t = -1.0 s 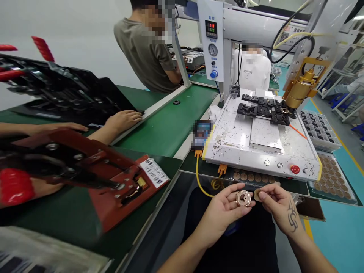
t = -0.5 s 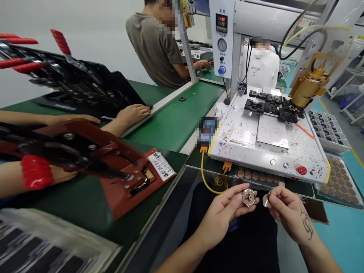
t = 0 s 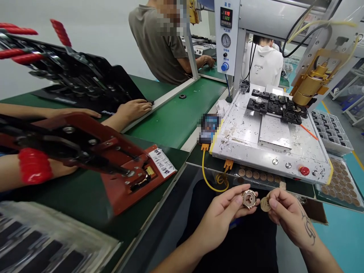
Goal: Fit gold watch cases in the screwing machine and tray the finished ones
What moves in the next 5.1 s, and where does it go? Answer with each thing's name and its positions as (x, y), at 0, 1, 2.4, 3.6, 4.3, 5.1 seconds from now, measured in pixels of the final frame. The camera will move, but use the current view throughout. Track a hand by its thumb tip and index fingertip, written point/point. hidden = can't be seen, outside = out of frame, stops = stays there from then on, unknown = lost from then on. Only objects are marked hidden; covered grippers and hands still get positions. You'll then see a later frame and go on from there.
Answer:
gold watch case: (249, 199) (250, 201) (253, 201) (247, 195) (239, 200) (200, 182)
round gold case back: (266, 204) (266, 195) (253, 202) (247, 195) (239, 199) (201, 182)
red-handled toggle press lever: (35, 166) (35, 166) (35, 166) (35, 166) (35, 166) (39, 174)
left hand: (245, 196)/(252, 186) (246, 198)/(253, 187) (250, 201)/(257, 188) (247, 201)/(248, 197) (238, 201)/(240, 203) (44, 153)/(5, 201)
right hand: (269, 198)/(271, 207) (271, 191)/(268, 198) (258, 198)/(260, 208) (249, 193)/(249, 194) (239, 205)/(240, 192) (201, 190)/(195, 177)

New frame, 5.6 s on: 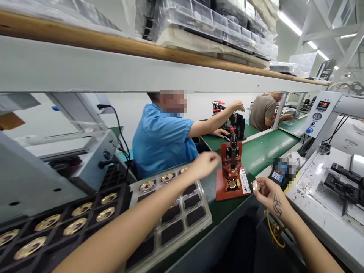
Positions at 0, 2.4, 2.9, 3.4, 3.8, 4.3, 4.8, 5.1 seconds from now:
gold watch case: (255, 186) (233, 185) stops
gold watch case: (184, 171) (184, 171) (184, 171) (225, 174) (327, 225) outside hidden outside
gold watch case: (232, 184) (74, 250) (84, 234) (84, 234) hidden hidden hidden hidden
left hand: (224, 159)/(223, 162) (108, 231)/(102, 234) (186, 169)/(184, 165) (218, 174)/(220, 175) (334, 228)/(332, 236) outside outside outside

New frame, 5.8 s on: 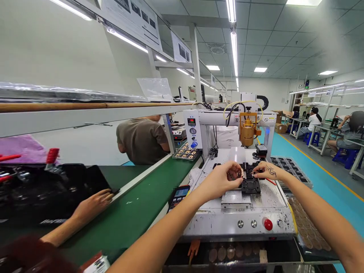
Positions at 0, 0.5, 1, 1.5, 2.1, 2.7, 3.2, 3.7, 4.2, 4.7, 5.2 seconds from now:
gold watch case: (234, 173) (225, 196) (211, 262) outside outside outside outside outside outside outside outside
gold watch case: (254, 171) (246, 172) (234, 173) stops
left hand: (242, 181)/(242, 174) (227, 206)/(230, 196) outside/(212, 258) outside outside outside outside outside outside outside outside
right hand: (254, 174)/(254, 171) (254, 171)/(255, 171) (286, 224)/(297, 223) (219, 270)/(214, 262) outside outside outside outside outside outside outside

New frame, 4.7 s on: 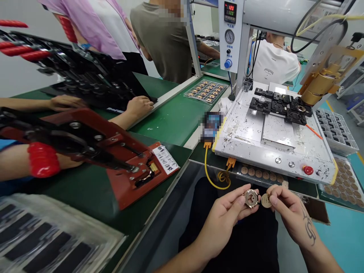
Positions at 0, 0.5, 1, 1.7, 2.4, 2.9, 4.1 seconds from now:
round gold case back: (266, 200) (255, 202) (253, 204) (255, 204) (252, 199) (245, 198) hidden
red-handled toggle press lever: (43, 159) (43, 159) (43, 159) (43, 159) (43, 159) (43, 159) (63, 166)
left hand: (248, 196)/(252, 185) (249, 198)/(254, 187) (251, 201)/(256, 188) (253, 202)/(258, 188) (252, 205)/(255, 189) (243, 197)/(240, 180) (88, 160)/(74, 194)
right hand: (270, 195)/(273, 206) (260, 197)/(263, 207) (258, 199)/(261, 208) (260, 200)/(262, 209) (258, 201)/(260, 211) (250, 192)/(252, 196) (205, 197)/(199, 180)

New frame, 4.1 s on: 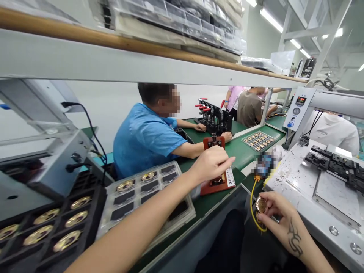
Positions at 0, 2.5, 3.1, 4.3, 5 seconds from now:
gold watch case: (217, 180) (178, 189) (199, 198) (220, 198) (232, 202)
round gold case back: hidden (176, 189) (197, 198) (219, 198) (231, 201)
gold watch case: (261, 205) (216, 182) stops
round gold case back: (261, 205) (216, 181) stops
red-handled toggle press lever: (219, 159) (215, 128) (215, 155) stops
left hand: (235, 160)/(223, 171) (172, 196)/(181, 186) (192, 208)/(201, 195) (220, 198)/(216, 198) (232, 207)/(228, 209)
right hand: (259, 213)/(258, 198) (207, 110)/(199, 118) (215, 188)/(210, 184) (224, 203)/(220, 200) (236, 207)/(229, 196)

